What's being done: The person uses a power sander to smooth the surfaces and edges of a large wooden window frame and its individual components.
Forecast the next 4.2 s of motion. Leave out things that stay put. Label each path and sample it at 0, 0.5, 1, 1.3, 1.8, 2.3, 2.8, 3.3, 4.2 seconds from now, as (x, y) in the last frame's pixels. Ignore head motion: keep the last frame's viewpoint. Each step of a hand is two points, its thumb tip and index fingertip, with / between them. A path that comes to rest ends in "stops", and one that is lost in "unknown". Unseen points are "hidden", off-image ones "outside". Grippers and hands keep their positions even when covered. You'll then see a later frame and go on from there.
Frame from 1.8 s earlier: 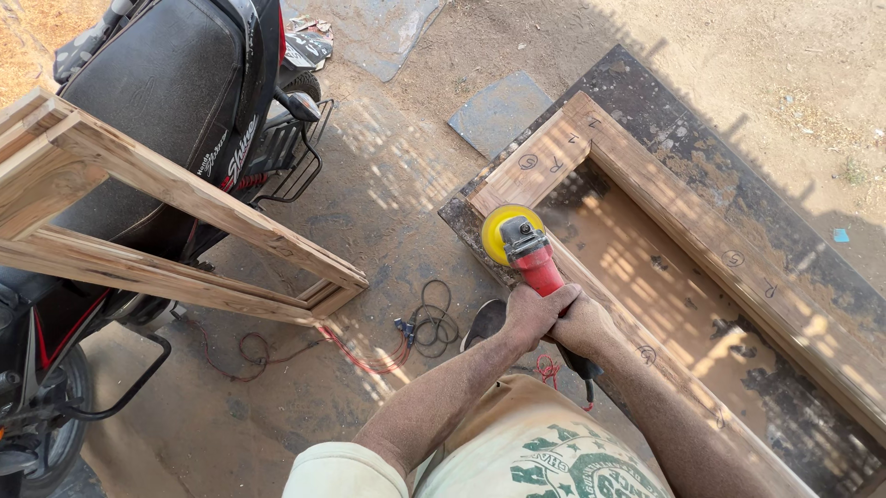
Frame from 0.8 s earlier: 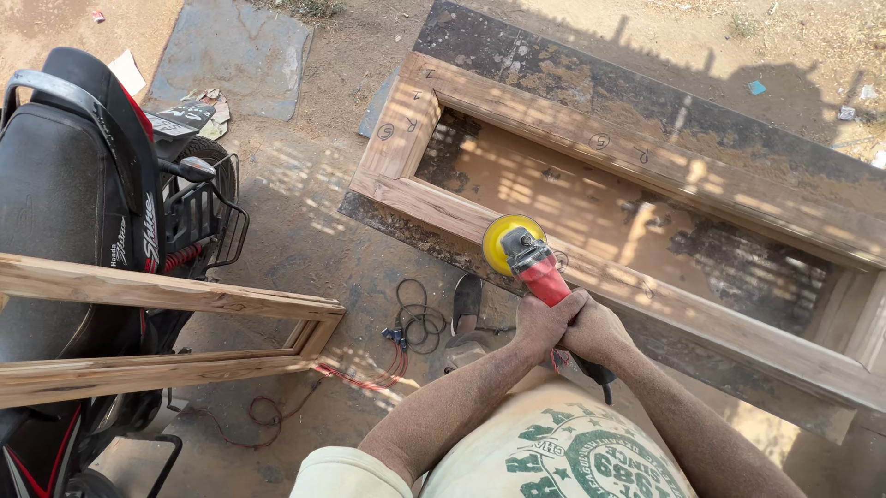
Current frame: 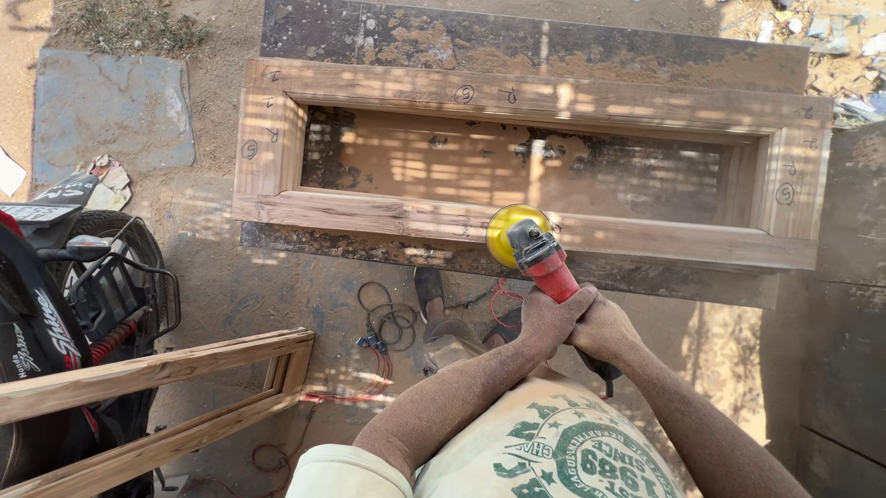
red angle grinder with yellow sanding disc: (545, 270) (608, 277) (672, 294) (731, 307) (789, 314) (748, 322) (780, 327) (675, 306) (524, 272)
left hand: (592, 291)/(577, 299) (655, 313)/(628, 318) (717, 335)/(683, 339) (775, 352)/(732, 347) (833, 363)/(773, 356) (789, 374)/(746, 371) (811, 376)/(769, 371) (700, 350)/(670, 349) (556, 311)/(533, 315)
right hand: (554, 334)/(569, 312) (602, 346)/(616, 332) (649, 358)/(658, 353) (697, 361)/(701, 362) (741, 364)/(748, 363) (703, 373)/(710, 372) (728, 375)/(723, 371) (641, 364)/(639, 353) (501, 339)/(513, 329)

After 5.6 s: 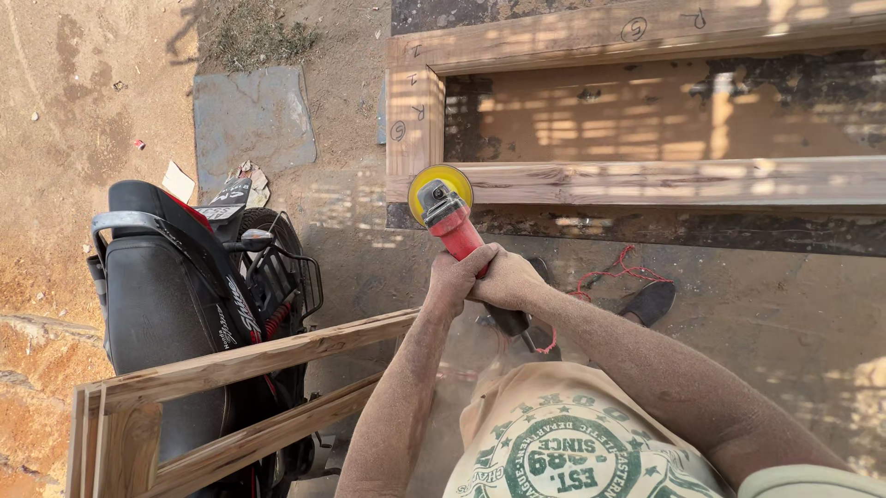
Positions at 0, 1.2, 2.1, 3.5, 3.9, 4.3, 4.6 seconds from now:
red angle grinder with yellow sanding disc: (455, 231) (451, 225) (540, 210) (753, 230) (812, 236) outside outside
left hand: (490, 248)/(485, 255) (484, 229)/(486, 239) (587, 222)/(576, 239) (825, 269)/(778, 278) outside/(836, 285) outside outside
right hand: (462, 293)/(483, 270) (473, 275)/(491, 248) (559, 270)/(581, 241) (739, 309)/(770, 288) (784, 316)/(809, 296) (850, 321)/(868, 310) (872, 324)/outside

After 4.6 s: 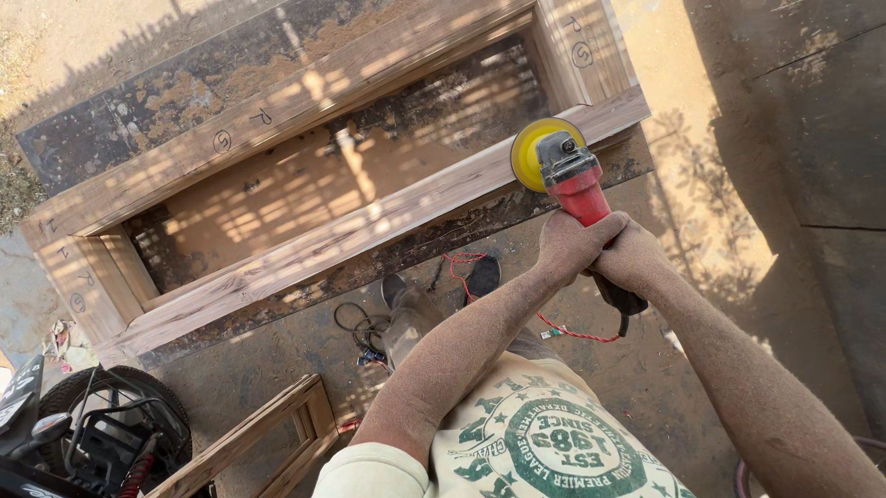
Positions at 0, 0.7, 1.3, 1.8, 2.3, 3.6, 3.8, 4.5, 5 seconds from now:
red angle grinder with yellow sanding disc: (577, 192) (687, 169) (635, 65) (640, 64) (633, 102) (655, 185) (643, 163) (583, 35) (605, 77)
left hand: (625, 219)/(600, 235) (731, 207)/(682, 213) (677, 100)/(629, 115) (681, 97)/(636, 118) (682, 129)/(643, 154) (706, 216)/(666, 223) (690, 193)/(647, 201) (628, 64)/(593, 89) (654, 102)/(615, 133)
right hand: (581, 267)/(597, 249) (662, 243)/(678, 230) (617, 138)/(633, 127) (620, 135)/(629, 134) (618, 176)/(628, 173) (637, 255)/(649, 242) (624, 230)/(637, 220) (574, 110)/(587, 107) (597, 155)/(608, 150)

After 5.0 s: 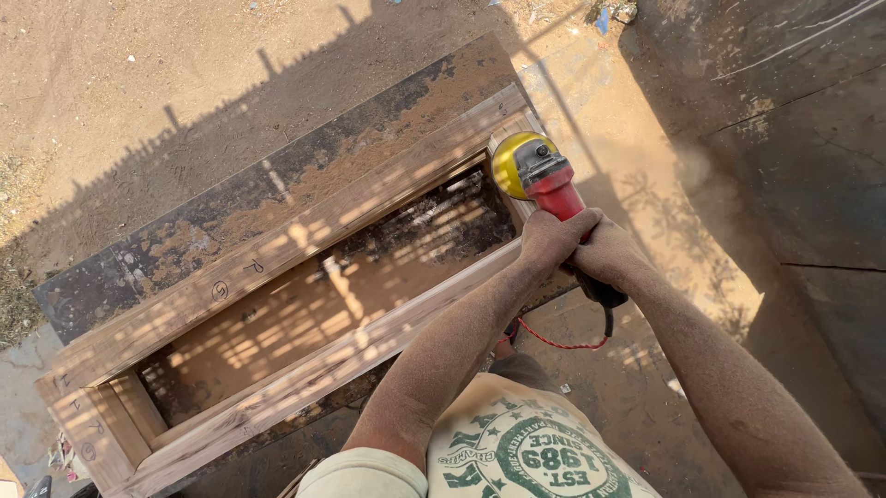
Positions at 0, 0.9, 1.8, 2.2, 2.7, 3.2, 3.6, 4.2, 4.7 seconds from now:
red angle grinder with yellow sanding disc: (552, 191) (598, 267) (619, 265) (546, 159) (558, 146) (569, 166) (582, 193) (624, 253) (634, 276)
left hand: (597, 214)/(572, 235) (646, 296)/(625, 314) (663, 299)/(628, 307) (586, 184)/(563, 200) (601, 171)/(571, 193) (612, 191)/(589, 212) (627, 220)/(599, 244) (672, 284)/(641, 302) (680, 313)/(643, 321)
right hand: (558, 260)/(569, 250) (600, 335)/(611, 315) (610, 332)/(623, 320) (543, 224)/(560, 211) (554, 212)/(565, 205) (569, 235)/(578, 228) (581, 263)/(595, 252) (616, 322)/(632, 310) (618, 341)/(637, 325)

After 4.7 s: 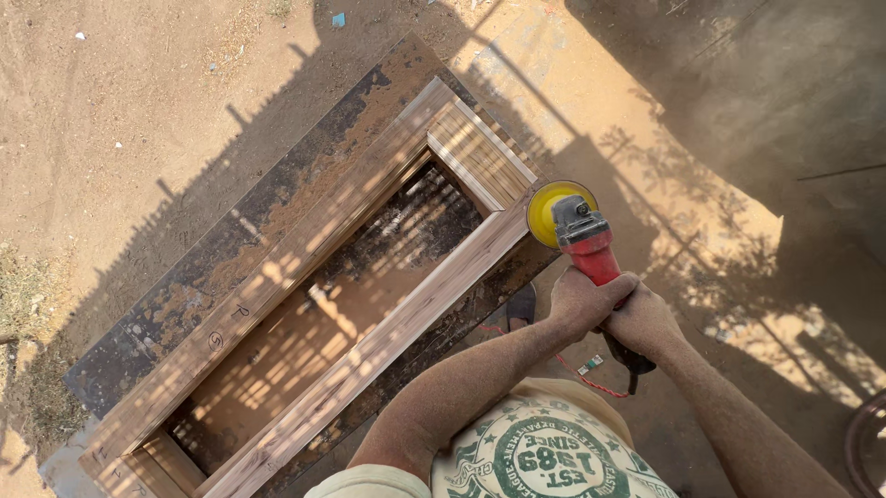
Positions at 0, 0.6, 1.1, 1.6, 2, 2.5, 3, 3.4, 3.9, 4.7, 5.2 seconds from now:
red angle grinder with yellow sanding disc: (590, 252) (467, 133) (489, 152) (516, 176) (489, 159) (486, 134) (510, 151) (533, 181) (585, 238) (480, 146) (437, 177)
left hand: (633, 281)/(606, 295) (508, 152)/(493, 169) (531, 165)/(519, 185) (557, 194)/(542, 218) (528, 178)/(515, 199) (530, 152)/(517, 171) (553, 168)/(541, 189) (572, 201)/(559, 224) (627, 264)/(607, 278) (519, 168)/(506, 181) (476, 191)/(469, 205)
right hand: (589, 319)/(609, 298) (480, 203)/(508, 174) (509, 225)/(528, 199) (531, 247)/(548, 229) (503, 226)/(528, 199) (505, 203)/(518, 195) (526, 222)/(542, 206) (549, 254)/(567, 231) (594, 307)/(617, 278) (486, 218)/(518, 182) (450, 245)/(481, 205)

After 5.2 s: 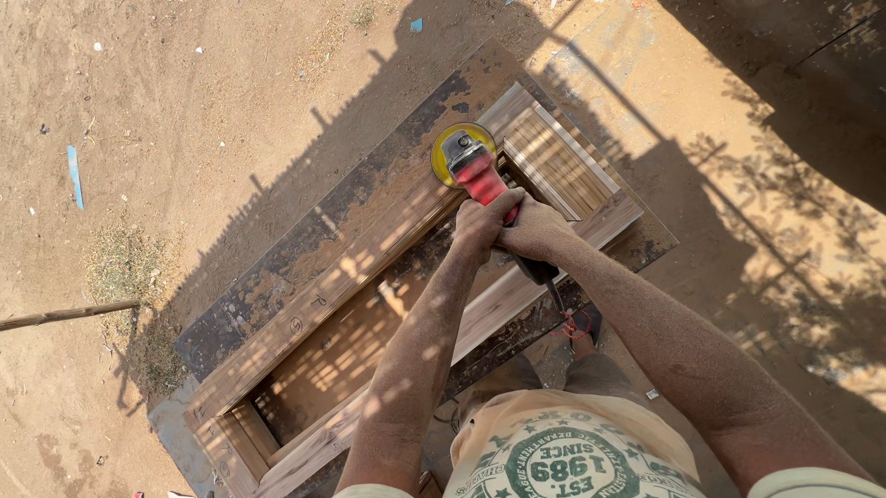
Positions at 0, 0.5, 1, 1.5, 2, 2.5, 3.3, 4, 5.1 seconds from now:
red angle grinder with yellow sanding disc: (479, 178) (426, 213) (356, 257) (304, 303) (282, 335) (367, 246) (484, 146) (390, 234) (235, 398)
left hand: (519, 193)/(511, 207) (457, 224)/(462, 232) (385, 260)/(395, 265) (330, 301)/(343, 306) (305, 326)/(321, 327) (386, 249)/(397, 255) (525, 157)/(517, 167) (420, 243)/(424, 251) (248, 389)/(271, 385)
right hand: (491, 247)/(524, 207) (447, 279)/(468, 244) (381, 314)/(399, 286) (328, 352)/(349, 311) (312, 369)/(331, 335) (404, 295)/(416, 253) (507, 211)/(528, 175) (415, 289)/(435, 257) (256, 434)/(274, 393)

